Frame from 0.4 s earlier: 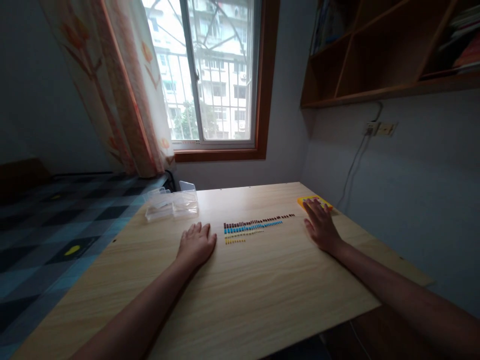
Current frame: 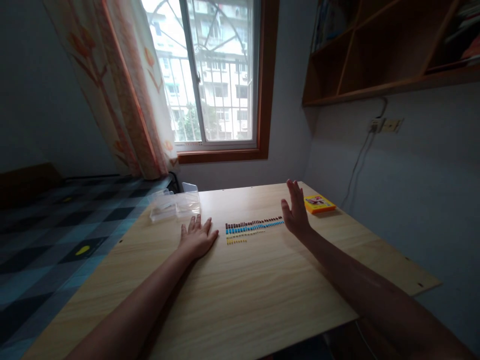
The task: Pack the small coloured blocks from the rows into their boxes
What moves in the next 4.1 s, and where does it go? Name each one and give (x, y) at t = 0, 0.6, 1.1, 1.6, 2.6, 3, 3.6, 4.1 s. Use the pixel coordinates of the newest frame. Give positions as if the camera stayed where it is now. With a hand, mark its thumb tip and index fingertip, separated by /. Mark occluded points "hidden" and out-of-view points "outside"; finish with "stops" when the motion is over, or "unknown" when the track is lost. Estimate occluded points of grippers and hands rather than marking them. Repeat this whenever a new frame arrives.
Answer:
clear plastic hinged box: (188, 208) (188, 208) (189, 205) (188, 207) (250, 264) (250, 277) (254, 278) (252, 288)
left hand: (216, 230)/(209, 220) (201, 213)/(193, 204) (198, 215)/(190, 207) (194, 219)/(194, 215) (249, 295)/(262, 296) (252, 318)/(261, 315) (259, 293)/(253, 298) (214, 231)/(215, 244)
right hand: (285, 202)/(288, 182) (303, 204)/(307, 184) (305, 204)/(307, 186) (303, 203)/(297, 194) (274, 246)/(264, 253) (263, 258)/(251, 257) (258, 268)/(249, 261) (259, 278)/(260, 274)

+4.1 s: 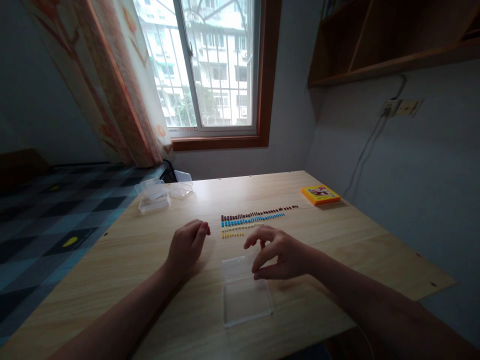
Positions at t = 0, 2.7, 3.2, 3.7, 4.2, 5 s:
small brown block: (223, 218) (222, 218) (223, 219) (213, 220) (209, 221) (240, 287)
left hand: (206, 226)/(207, 239) (209, 224)/(221, 216) (211, 224)/(221, 218) (213, 223)/(214, 218) (210, 220)/(209, 218) (237, 295)/(241, 294)

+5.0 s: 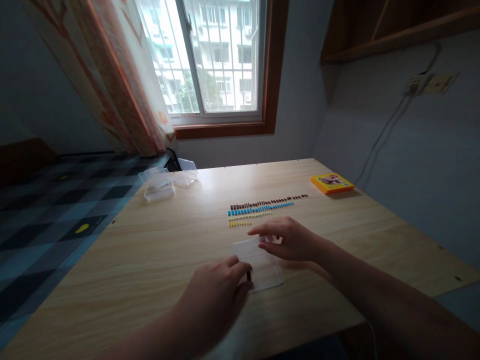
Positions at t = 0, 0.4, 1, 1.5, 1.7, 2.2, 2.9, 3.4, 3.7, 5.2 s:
clear plastic hinged box: (259, 266) (259, 266) (261, 278) (259, 281) (256, 283) (255, 283) (250, 285) stops
small brown block: (248, 275) (244, 295) (244, 295) (244, 295) (244, 295) (244, 295) (237, 290) stops
left hand: (245, 283)/(249, 282) (241, 273)/(246, 266) (254, 309)/(253, 269) (251, 323)/(249, 245) (250, 327)/(248, 249) (253, 328)/(249, 256) (248, 333)/(250, 259) stops
right hand: (261, 245)/(250, 238) (264, 245)/(252, 236) (269, 253)/(251, 247) (261, 253)/(249, 236) (259, 250)/(251, 236) (265, 302)/(256, 299) (248, 307)/(245, 300) (251, 296)/(248, 294) (249, 294)/(249, 293) (249, 293)/(252, 294)

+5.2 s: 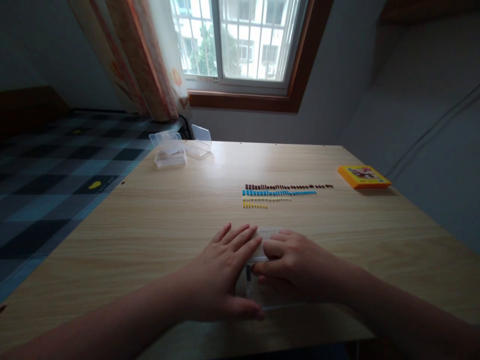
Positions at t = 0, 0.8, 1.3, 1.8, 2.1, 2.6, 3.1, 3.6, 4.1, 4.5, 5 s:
small brown block: (247, 187) (247, 187) (244, 183) (242, 184) (242, 175) (269, 276) (264, 276) (255, 270) (253, 267) stops
right hand: (262, 278)/(263, 279) (257, 183)/(254, 184) (240, 179)/(244, 177) (239, 183)/(243, 180) (239, 178)/(242, 178) (275, 281)/(276, 288) (271, 276)/(276, 287) (265, 275)/(266, 283) (264, 274)/(266, 285) (263, 273)/(270, 286) (263, 272)/(271, 285)

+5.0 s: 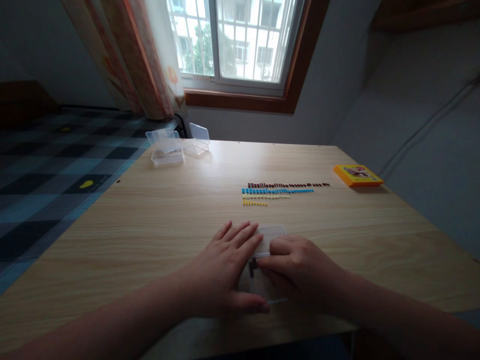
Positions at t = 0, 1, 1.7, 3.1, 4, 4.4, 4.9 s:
small brown block: (249, 185) (249, 185) (249, 185) (245, 183) (270, 271) (266, 270) (261, 264)
right hand: (265, 268)/(273, 281) (267, 268)/(275, 280) (261, 182)/(257, 185) (246, 184)/(243, 183) (277, 272)/(275, 277) (273, 272)/(276, 277) (272, 270)/(270, 274)

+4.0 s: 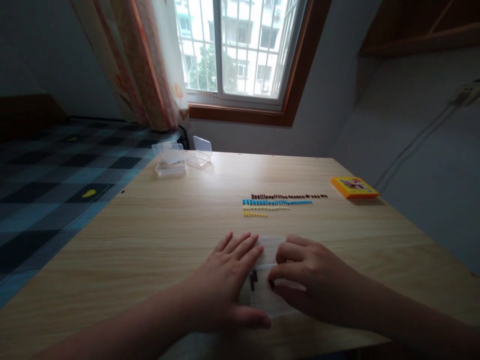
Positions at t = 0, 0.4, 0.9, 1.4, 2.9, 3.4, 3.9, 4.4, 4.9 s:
small brown block: (271, 284) (268, 283) (262, 277) stops
right hand: (279, 285)/(277, 290) (274, 285)/(278, 290) (274, 283)/(271, 287) (272, 282)/(277, 291) (272, 279)/(278, 291) (282, 212)/(278, 213) (256, 194)/(251, 196) (250, 194)/(247, 191) (248, 192)/(246, 190)

